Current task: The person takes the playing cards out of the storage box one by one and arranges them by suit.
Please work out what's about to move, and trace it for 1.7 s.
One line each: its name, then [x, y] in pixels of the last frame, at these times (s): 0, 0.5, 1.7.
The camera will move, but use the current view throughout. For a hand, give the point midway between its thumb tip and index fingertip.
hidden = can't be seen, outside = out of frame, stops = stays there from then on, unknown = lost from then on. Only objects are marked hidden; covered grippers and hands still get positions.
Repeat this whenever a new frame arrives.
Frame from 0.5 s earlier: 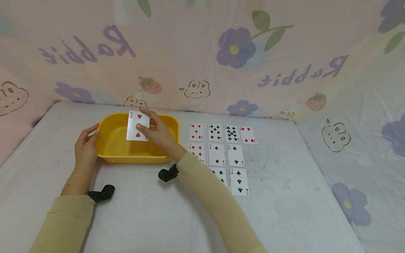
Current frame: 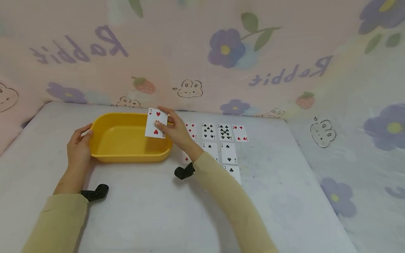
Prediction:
two of hearts playing card: [156, 123] [194, 127] [250, 151]
right hand: [158, 115] [196, 120] [251, 144]

